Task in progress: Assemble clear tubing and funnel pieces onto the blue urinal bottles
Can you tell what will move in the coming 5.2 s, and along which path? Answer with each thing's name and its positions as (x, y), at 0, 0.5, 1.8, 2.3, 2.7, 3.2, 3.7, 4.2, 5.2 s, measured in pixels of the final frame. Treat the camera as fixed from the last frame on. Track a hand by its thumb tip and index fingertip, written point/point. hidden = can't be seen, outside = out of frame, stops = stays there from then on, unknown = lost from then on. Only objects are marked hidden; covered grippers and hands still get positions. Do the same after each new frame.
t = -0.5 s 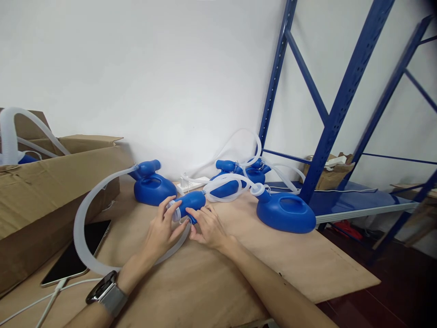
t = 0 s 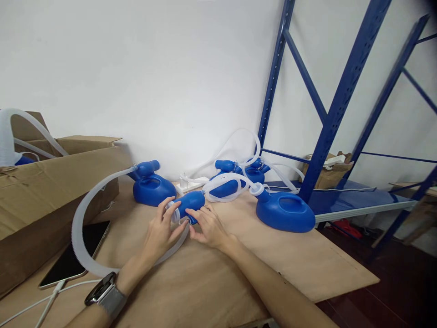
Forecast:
blue funnel piece with handle: (190, 202) (191, 202) (188, 205) (188, 203) (185, 200) (151, 177) (221, 216) (230, 201) (257, 176)
blue urinal bottle: (285, 213) (285, 213) (285, 213) (285, 213) (284, 210) (258, 219) (244, 237) (241, 241) (268, 202)
clear corrugated tube: (226, 181) (226, 181) (225, 182) (225, 181) (226, 179) (209, 168) (188, 175) (188, 192) (285, 175)
left hand: (183, 218)/(180, 202) (183, 218)/(179, 203) (182, 216)/(178, 203) (180, 217)/(177, 203) (177, 211)/(170, 198) (156, 195)/(136, 184) (207, 234)/(228, 236) (227, 220)/(258, 221) (185, 232)/(187, 218)
right hand: (191, 225)/(184, 210) (189, 228)/(184, 212) (192, 223)/(183, 211) (188, 223)/(190, 214) (268, 182)/(271, 177) (252, 206)/(256, 194) (236, 229)/(248, 202) (234, 233)/(251, 211) (258, 193)/(271, 181)

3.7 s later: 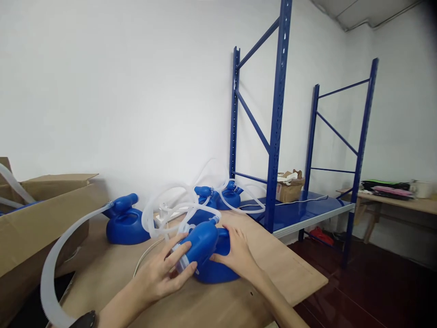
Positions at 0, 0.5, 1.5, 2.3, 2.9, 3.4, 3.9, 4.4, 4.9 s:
blue funnel piece with handle: (199, 243) (209, 226) (229, 198) stops
blue urinal bottle: (218, 260) (215, 264) (241, 222) (237, 222) stops
clear corrugated tube: (167, 205) (168, 222) (253, 195) stops
blue urinal bottle: (128, 228) (128, 228) (128, 228) (129, 226) (170, 225) (197, 237) (195, 250) stops
blue funnel piece with handle: (124, 203) (124, 203) (124, 203) (122, 203) (158, 200) (189, 208) (185, 215) stops
clear corrugated tube: (47, 287) (47, 287) (47, 287) (42, 292) outside (37, 317) (63, 283) (101, 277) (171, 270)
left hand: (181, 262)/(197, 260) (201, 246)/(225, 241) (163, 267)/(165, 251) (171, 271)/(177, 265) (160, 270)/(168, 259) (155, 266)/(149, 268) (171, 232)/(171, 220) (169, 220)/(167, 222) (173, 217)/(164, 225)
right hand: (211, 254)/(221, 225) (209, 258)/(221, 233) (232, 214)/(241, 202) (131, 219)/(141, 208) (178, 209)/(178, 204) (205, 220)/(204, 218) (201, 235)/(196, 221) stops

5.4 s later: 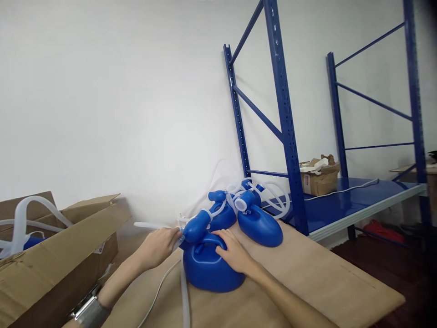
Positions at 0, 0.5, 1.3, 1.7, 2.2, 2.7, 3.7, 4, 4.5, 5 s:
blue urinal bottle: (214, 264) (215, 264) (209, 276) (205, 253) (205, 253) (205, 253) (205, 253) (205, 253) (198, 249) (199, 250)
blue funnel piece with handle: (197, 227) (198, 228) (207, 218) (196, 238) (167, 268) (139, 256) (146, 269) (142, 259) (142, 284) (139, 284)
clear corrugated tube: (186, 296) (123, 296) (115, 288) (69, 283) (70, 318) outside outside outside outside outside
translucent lid with strap: (208, 216) (208, 216) (217, 208) (211, 234) (197, 263) (194, 246) (213, 306) stops
white plastic ring: hidden hidden hidden hidden hidden (175, 240) (182, 257) (186, 249) (177, 314) (177, 314)
left hand: (180, 230)/(175, 244) (181, 241)/(171, 255) (209, 221)/(204, 210) (190, 228)/(186, 216) (187, 273)/(180, 246) (165, 252)/(164, 249) (173, 270)/(172, 252) (159, 259)/(157, 250) (162, 264)/(155, 271) (171, 252)/(168, 243)
right hand: (218, 247)/(210, 233) (217, 247)/(210, 232) (215, 252)/(205, 240) (212, 242)/(217, 217) (189, 239)/(191, 251) (201, 235)/(192, 239) (184, 267)/(185, 277) (193, 253)/(197, 264) (181, 239)/(180, 227) (185, 235)/(178, 230)

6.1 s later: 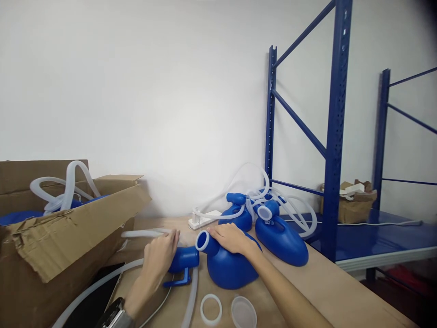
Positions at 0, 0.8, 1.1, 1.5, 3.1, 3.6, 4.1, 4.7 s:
blue urinal bottle: (234, 261) (226, 269) stops
clear corrugated tube: (82, 297) (76, 312) stops
white plastic ring: (202, 241) (200, 247) (199, 246) (202, 243) (196, 248) stops
left hand: (176, 235)/(177, 235) (204, 254)/(191, 260) (203, 253)/(192, 259) (205, 239)/(195, 254) (202, 240)/(196, 254) (203, 239)/(199, 252) (201, 240)/(201, 250) (201, 239)/(198, 253)
right hand: (209, 229)/(210, 237) (200, 242)/(204, 250) (200, 243)/(205, 250) (200, 242)/(206, 248) (197, 252)/(199, 248) stops

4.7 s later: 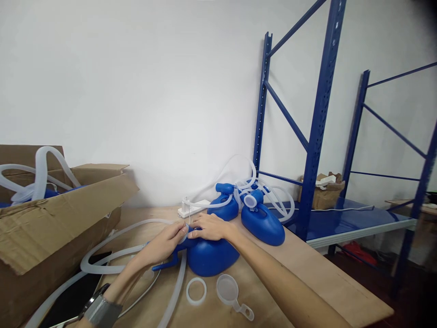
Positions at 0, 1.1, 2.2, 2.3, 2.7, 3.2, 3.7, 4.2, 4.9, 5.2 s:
blue urinal bottle: (213, 251) (212, 251) (211, 248) (211, 248) (215, 243) (215, 235) (215, 235) (220, 232) stops
white plastic ring: (184, 233) (185, 233) (184, 235) (185, 237) (183, 231) (183, 240) (183, 241) (184, 245) (184, 240) (184, 240)
left hand: (190, 226)/(187, 239) (191, 226)/(194, 231) (188, 231)/(186, 240) (188, 232)/(183, 242) (186, 232)/(182, 242) (184, 236)/(178, 250) (183, 251)/(179, 251) (179, 255)/(180, 254) (184, 249)/(184, 249) (189, 234)/(184, 241)

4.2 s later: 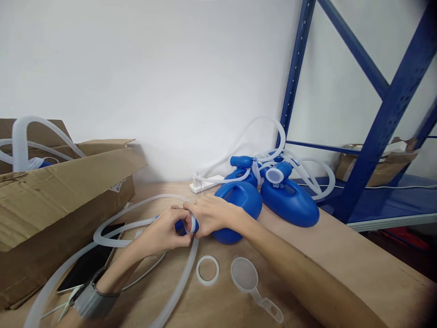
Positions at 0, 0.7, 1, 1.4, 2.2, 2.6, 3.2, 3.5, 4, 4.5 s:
white plastic ring: (192, 223) (192, 218) (191, 219) (190, 219) (192, 213) (191, 214) (192, 215) (193, 215) (198, 209) (196, 208)
left hand: (186, 235)/(187, 234) (190, 229)/(191, 229) (195, 214)/(190, 221) (196, 221)/(189, 220) (201, 209)/(196, 213) (200, 208)/(195, 214) (201, 209)/(193, 216) (200, 208)/(193, 215) (202, 217)/(202, 215) (195, 218)/(196, 220)
right hand: (195, 231)/(187, 217) (195, 232)/(190, 214) (190, 234)/(186, 209) (189, 234)/(185, 207) (192, 230)/(189, 209) (194, 225)/(189, 209) (196, 222)/(185, 207) (197, 221)/(183, 207) (198, 214)/(185, 198) (197, 214)/(186, 199)

